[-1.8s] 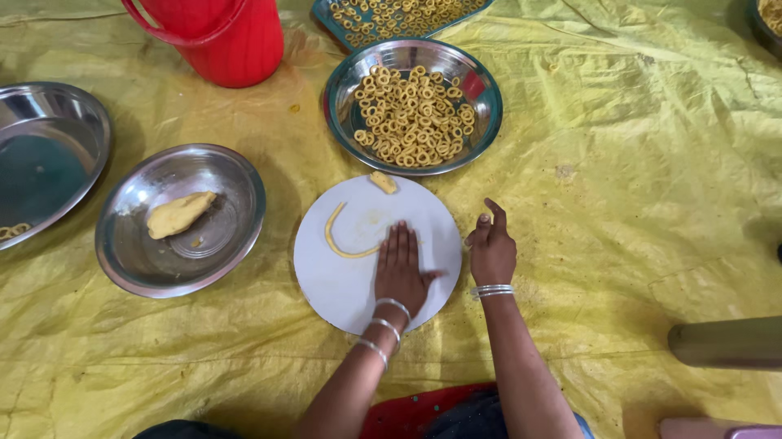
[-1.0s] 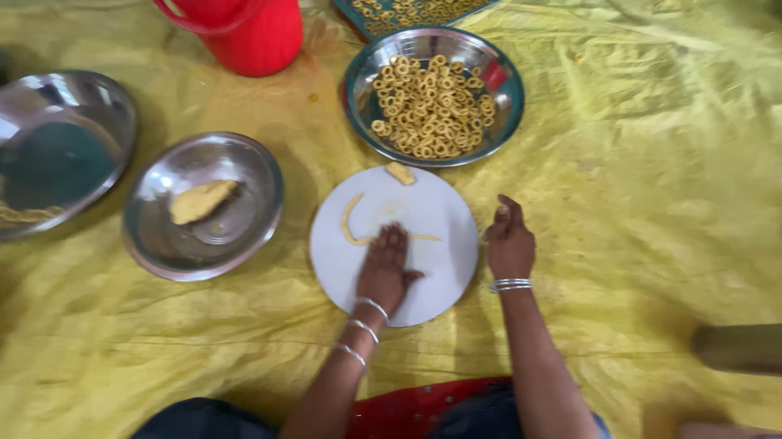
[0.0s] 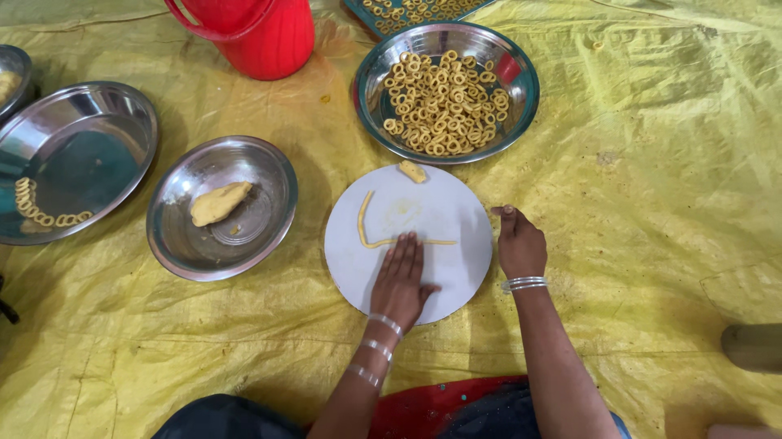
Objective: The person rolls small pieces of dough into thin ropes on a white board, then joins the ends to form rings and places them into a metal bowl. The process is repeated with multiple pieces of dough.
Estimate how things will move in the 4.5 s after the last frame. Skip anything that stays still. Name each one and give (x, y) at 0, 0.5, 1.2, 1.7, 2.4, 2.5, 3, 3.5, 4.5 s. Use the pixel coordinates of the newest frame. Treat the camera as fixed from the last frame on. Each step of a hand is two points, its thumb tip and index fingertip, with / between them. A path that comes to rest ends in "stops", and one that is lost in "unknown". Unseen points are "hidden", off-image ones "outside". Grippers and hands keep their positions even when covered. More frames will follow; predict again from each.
left hand: (440, 285)/(417, 241) (441, 296)/(419, 256) (452, 309)/(423, 262) (452, 295)/(429, 246) (470, 259)/(444, 217) (470, 270)/(445, 230) (472, 267)/(446, 225) (469, 262)/(447, 217) outside/(469, 354)
right hand: (508, 203)/(495, 211) (508, 204)/(494, 211) (504, 203)/(488, 211) (503, 203)/(488, 213) (503, 204)/(488, 213) (503, 204)/(488, 214) (500, 202)/(487, 212) (501, 202)/(487, 211) (487, 233)/(525, 204)

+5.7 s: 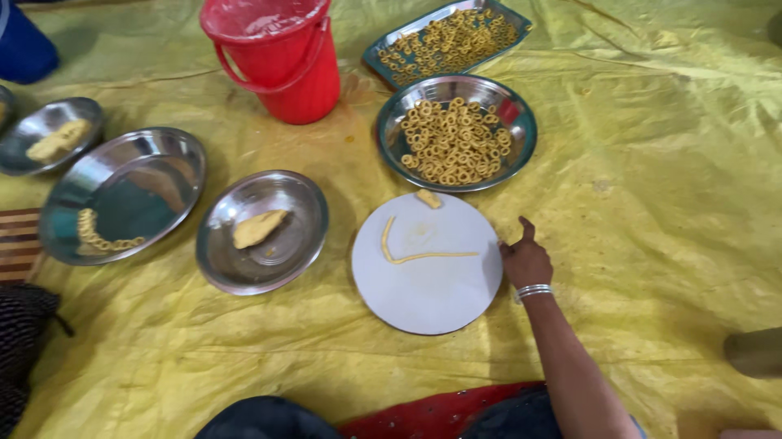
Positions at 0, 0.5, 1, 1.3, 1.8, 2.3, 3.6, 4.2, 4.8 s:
thin yellow dough rope: (412, 257) (412, 257) (412, 257) (412, 257) (412, 257) (409, 247) (391, 223) (406, 225) (412, 225)
left hand: (263, 286)/(332, 248) (73, 359)/(185, 281) (275, 276)/(297, 268) (396, 352)/(394, 345) (394, 344)/(390, 340) (443, 268)/(451, 267) (439, 224)/(439, 216) (439, 238)/(441, 228) (440, 241)/(437, 233)
right hand: (500, 244)/(525, 217) (554, 209)/(537, 210) (483, 252)/(485, 243) (479, 290)/(502, 267) (477, 246)/(477, 229) (468, 247)/(467, 235) (459, 239)/(464, 231) (446, 249)/(448, 244) (449, 253)/(452, 247)

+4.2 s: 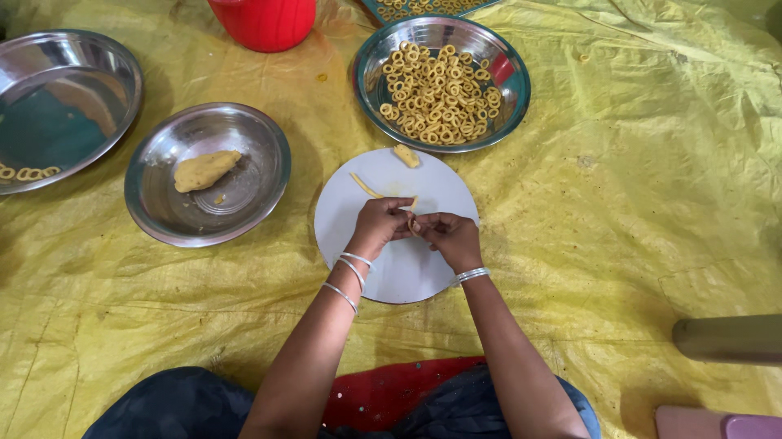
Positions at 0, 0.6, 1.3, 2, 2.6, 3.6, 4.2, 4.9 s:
thin yellow dough rope: (376, 195) (384, 196) (389, 198) (390, 200) (400, 208) (400, 208) (397, 202) (389, 222)
small yellow dough ring: (412, 226) (416, 229) (415, 239) (409, 250) (407, 256) hidden hidden hidden
left hand: (410, 213)/(414, 202) (411, 217)/(409, 208) (407, 235)/(392, 200) (404, 240)/(401, 223) (404, 247)/(410, 238) (436, 147)/(430, 137) (354, 198)/(370, 183) (341, 215)/(346, 216)
right hand: (416, 227)/(419, 221) (418, 231)/(422, 224) (425, 232)/(423, 222) (427, 230)/(421, 225) (428, 225)/(427, 216) (440, 229)/(431, 221) (414, 242)/(429, 232) (431, 236)/(431, 235)

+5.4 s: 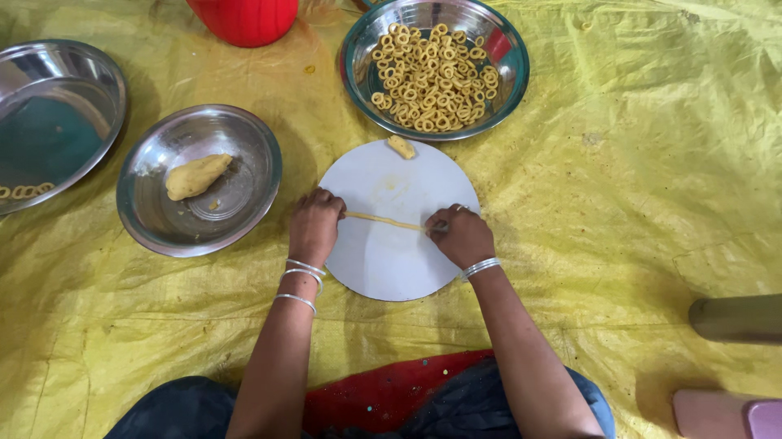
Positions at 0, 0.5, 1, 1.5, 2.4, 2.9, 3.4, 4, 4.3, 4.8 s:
thin yellow dough rope: (382, 219) (378, 217) (385, 209) (392, 213) (387, 219) (397, 215) (404, 215) (406, 217) (406, 236) (392, 215)
left hand: (340, 211)/(341, 212) (461, 223)/(459, 178) (460, 211)/(455, 168) (471, 216)/(463, 173) (443, 241)/(429, 195) (402, 183)/(373, 148) (412, 190)/(386, 149) (416, 202)/(385, 156) (421, 239)/(400, 192) (385, 196)/(367, 153)
right hand: (431, 233)/(433, 226) (469, 200)/(474, 184) (473, 192)/(492, 175) (476, 194)/(497, 176) (474, 192)/(491, 177) (472, 195)/(488, 178) (469, 195)/(484, 179) (466, 198)/(482, 182) stops

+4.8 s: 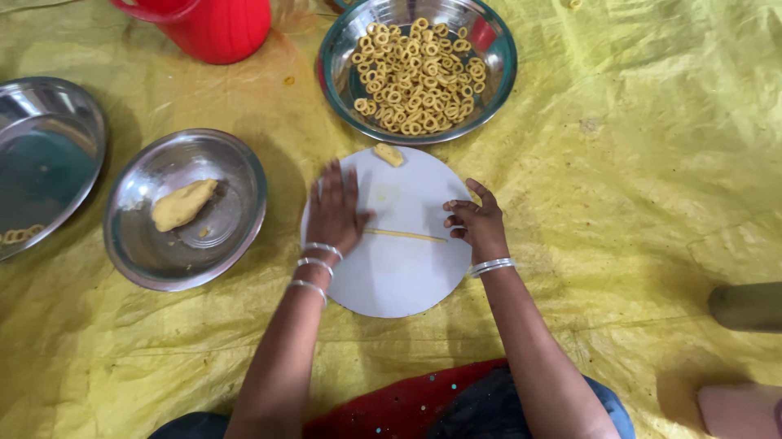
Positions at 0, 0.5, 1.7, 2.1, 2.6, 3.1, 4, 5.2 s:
thin yellow dough rope: (376, 232) (377, 222) (385, 231) (380, 249) (377, 235) stops
left hand: (372, 207)/(348, 163) (375, 192)/(341, 157) (396, 170)/(353, 134) (360, 225)/(313, 190) (386, 194)/(347, 154) (393, 196)/(353, 153) (371, 263)/(344, 215) (368, 264)/(340, 230)

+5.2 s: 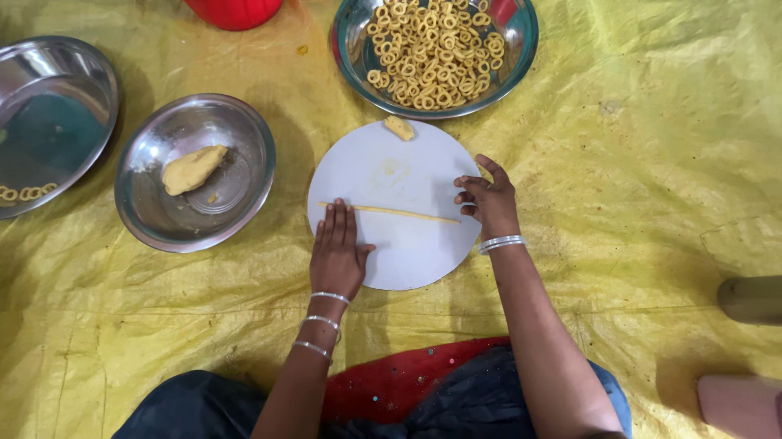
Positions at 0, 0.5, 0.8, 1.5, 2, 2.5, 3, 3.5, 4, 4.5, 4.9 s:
thin yellow dough rope: (390, 211) (393, 202) (396, 191) (395, 200) (396, 193) (380, 188) (386, 208) (384, 219) (387, 203) (385, 197) (387, 184)
left hand: (373, 239)/(347, 204) (397, 241)/(369, 195) (413, 219)/(388, 176) (415, 236)/(389, 195) (410, 221)/(392, 180) (437, 215)/(420, 172) (421, 246)/(399, 201) (393, 249)/(364, 208) (400, 241)/(374, 198) (392, 232)/(361, 194) (381, 196)/(354, 164)

